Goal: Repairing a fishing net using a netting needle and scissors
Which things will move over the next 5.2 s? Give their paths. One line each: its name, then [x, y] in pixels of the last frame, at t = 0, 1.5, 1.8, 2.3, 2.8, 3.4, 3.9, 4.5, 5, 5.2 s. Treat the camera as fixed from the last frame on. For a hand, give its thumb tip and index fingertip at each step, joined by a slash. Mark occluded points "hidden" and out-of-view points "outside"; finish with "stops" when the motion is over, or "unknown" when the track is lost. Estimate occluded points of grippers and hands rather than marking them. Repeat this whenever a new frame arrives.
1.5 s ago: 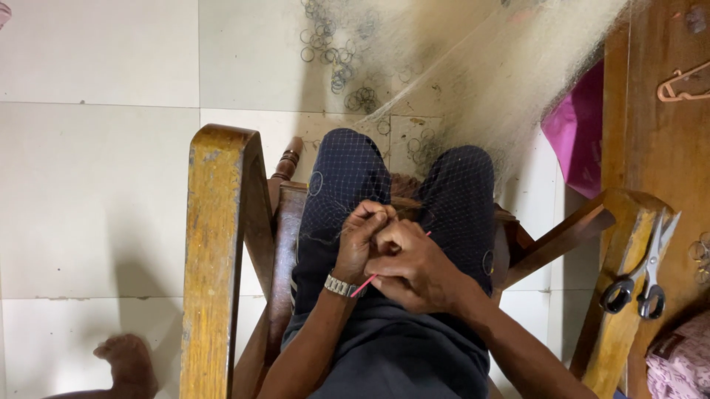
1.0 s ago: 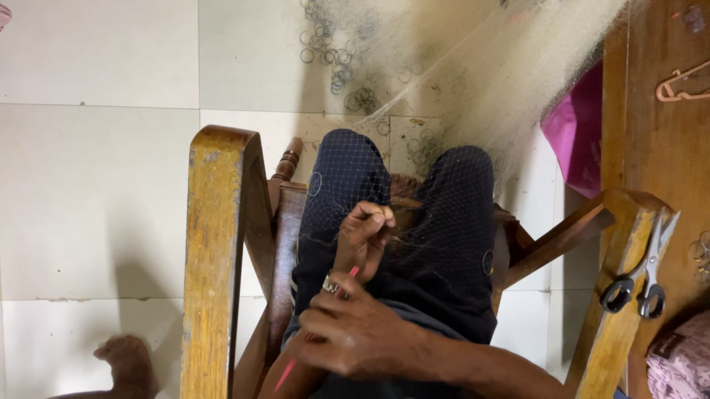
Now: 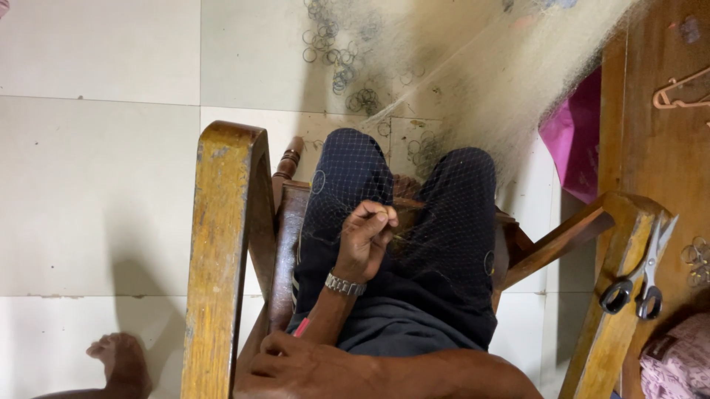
pink netting needle: [295, 335] [397, 203] [416, 202] [455, 207] [452, 214] [403, 252] [324, 330] [321, 339] [302, 351] [288, 359]
right hand: [256, 392]/[250, 387] [392, 206]/[393, 197] [399, 206]/[401, 196] [433, 208]/[420, 210] [424, 215]/[416, 216] [381, 272]/[368, 260] [302, 342]/[291, 350] [291, 391]/[289, 396] unknown

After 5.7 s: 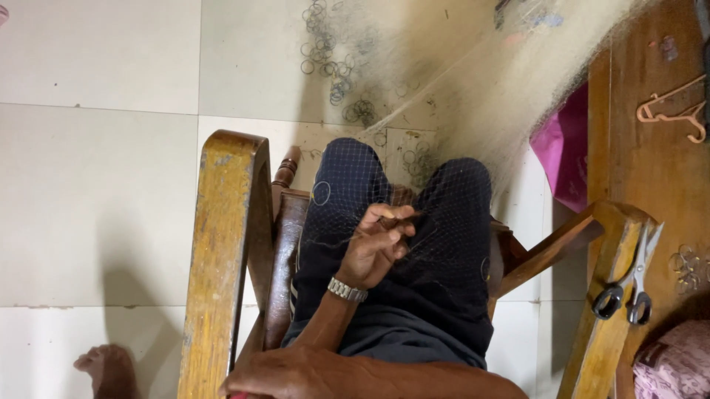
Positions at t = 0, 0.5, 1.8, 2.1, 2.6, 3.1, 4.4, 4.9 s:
pink netting needle: [238, 395] [321, 330] [431, 199] [417, 217] [381, 243] [577, 363] [444, 345] [474, 311]
translucent fishing net: [464, 110] [466, 110] [463, 110] [462, 109] [465, 109] [472, 114] [494, 120] [503, 122]
left hand: [397, 235]/[391, 218] [390, 221]/[392, 219] [394, 220]/[395, 215] [393, 223]/[392, 217] [392, 229]/[393, 210] [376, 218]/[373, 226] [374, 208]/[374, 221] [370, 208]/[378, 222]
right hand: outside/[228, 391] [270, 396]/[245, 386] [421, 205]/[409, 205] [399, 230]/[387, 221] [353, 264]/[360, 265] [588, 375]/[570, 351] [445, 345]/[432, 355] [474, 311]/[463, 305]

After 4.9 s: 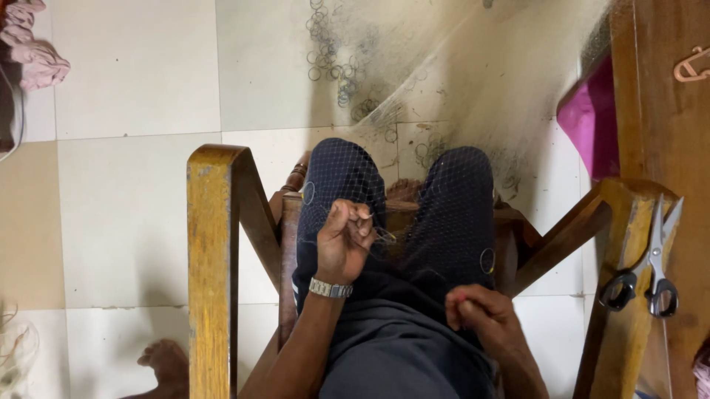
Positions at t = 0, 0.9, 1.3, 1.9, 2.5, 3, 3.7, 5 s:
pink netting needle: [460, 304] [443, 328] [429, 346] [412, 332] [459, 239] [444, 196] [408, 216] [407, 207]
translucent fishing net: [468, 105] [483, 107] [482, 106] [482, 107] [473, 103] [441, 101] [448, 100] [442, 99]
left hand: [344, 205]/[352, 218] [375, 221]/[372, 217] [391, 219]/[396, 213] [388, 204]/[391, 204] [400, 227]/[389, 217] [399, 220]/[390, 209] [396, 230]/[389, 218] [397, 229]/[389, 222]
right hand: [460, 303]/[450, 298] [440, 332]/[427, 322] [428, 351]/[412, 345] [413, 335]/[396, 328] [460, 245]/[451, 237] [446, 199]/[433, 200] [401, 225]/[403, 222] [412, 201]/[409, 204]

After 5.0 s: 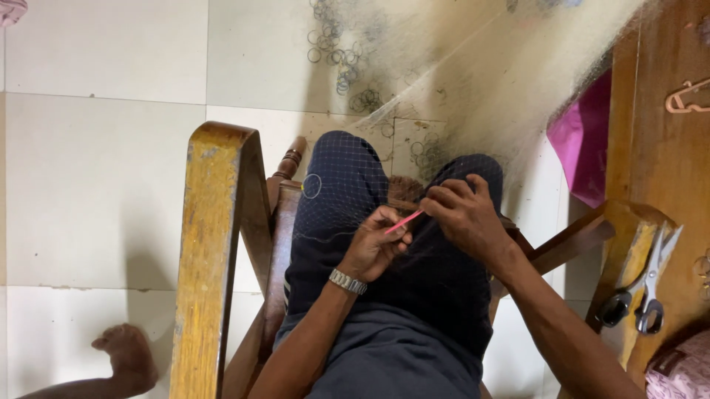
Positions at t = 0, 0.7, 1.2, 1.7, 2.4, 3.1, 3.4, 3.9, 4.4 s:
pink netting needle: [422, 212] [450, 212] [439, 230] [389, 262] [391, 265] [453, 206] [446, 195] [458, 190] [454, 190]
translucent fishing net: [466, 102] [463, 99] [460, 102] [450, 100] [456, 100] [469, 100] [472, 103] [498, 114] [498, 114]
right hand: [428, 206]/[423, 208] [450, 214]/[448, 211] [446, 234]/[437, 227] [395, 261]/[393, 261] [397, 268]/[392, 264] [458, 213]/[448, 206] [461, 190]/[450, 191] [464, 186]/[451, 187] [458, 192]/[449, 188]

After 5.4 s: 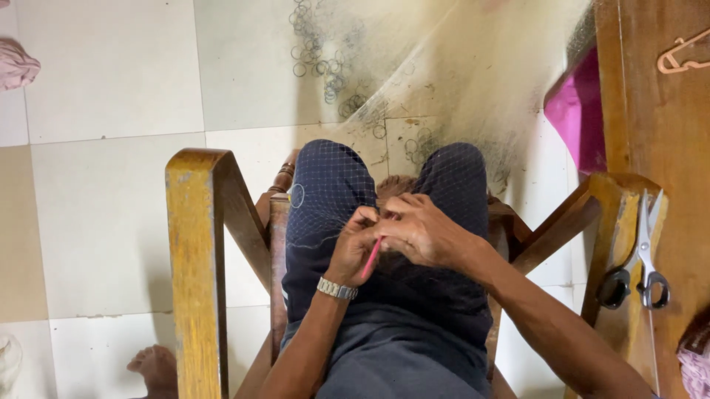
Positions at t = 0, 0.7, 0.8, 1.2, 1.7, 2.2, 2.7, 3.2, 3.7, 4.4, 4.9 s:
pink netting needle: [376, 248] [345, 349] [347, 352] [353, 353] [343, 370] [339, 380] [403, 368] outside [402, 398] outside [252, 382]
translucent fishing net: [457, 102] [456, 102] [459, 103] [471, 104] [473, 106] [468, 104] [479, 107] [473, 107] [477, 110] [469, 109] [468, 110]
left hand: [383, 230]/[375, 220] [377, 225]/[369, 219] [380, 223]/[377, 213] [373, 210]/[373, 209] [367, 217]/[363, 212] [374, 231]/[368, 220] [383, 229]/[377, 221] [381, 229]/[384, 230] [391, 238]/[387, 238] [395, 242]/[382, 239] [398, 244]/[384, 242]
right hand: [379, 250]/[383, 243] [349, 345]/[336, 353] [349, 342]/[341, 355] [345, 347]/[346, 356] [328, 381]/[328, 391] [350, 363]/[348, 370] [415, 366]/[419, 366] [395, 396]/[401, 392] [409, 395]/[415, 391] outside [253, 392]/[254, 384]

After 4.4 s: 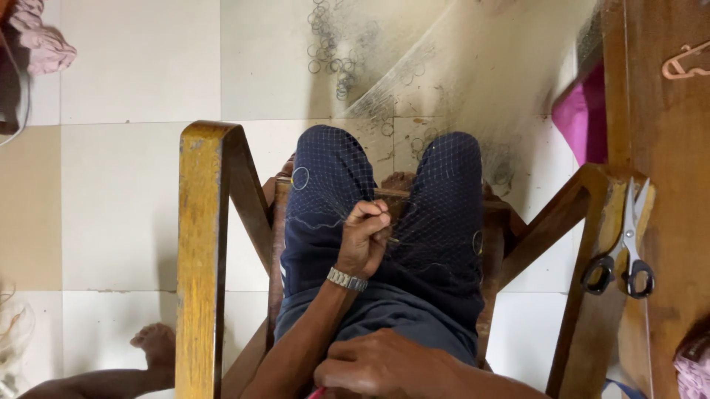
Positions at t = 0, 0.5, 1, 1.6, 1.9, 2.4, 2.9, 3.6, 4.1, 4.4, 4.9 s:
pink netting needle: [319, 392] [241, 323] [245, 319] [422, 219] [414, 215] [389, 204] [359, 183] hidden hidden hidden [253, 319]
translucent fishing net: [464, 93] [462, 94] [456, 94] [443, 90] [441, 90] [441, 86] [441, 84] [466, 89] [467, 88] [468, 88] [462, 84]
left hand: [388, 219]/[375, 215] [391, 222]/[378, 219] [386, 221]/[373, 220] [382, 218]/[373, 215] [381, 216]/[371, 215] [384, 216]/[374, 213] [388, 212]/[377, 207] [382, 223]/[370, 217] [369, 206]/[380, 204] [383, 201]/[385, 202] [379, 217]/[378, 205]
right hand: [325, 395]/[324, 383] [241, 330]/[243, 326] [222, 346]/[223, 342] [426, 221]/[421, 214] [419, 220]/[413, 213] [398, 207]/[392, 199] [360, 185]/[359, 181] [267, 364]/[269, 366] [270, 374]/[259, 371] [275, 369]/[254, 365] [242, 335]/[227, 335]

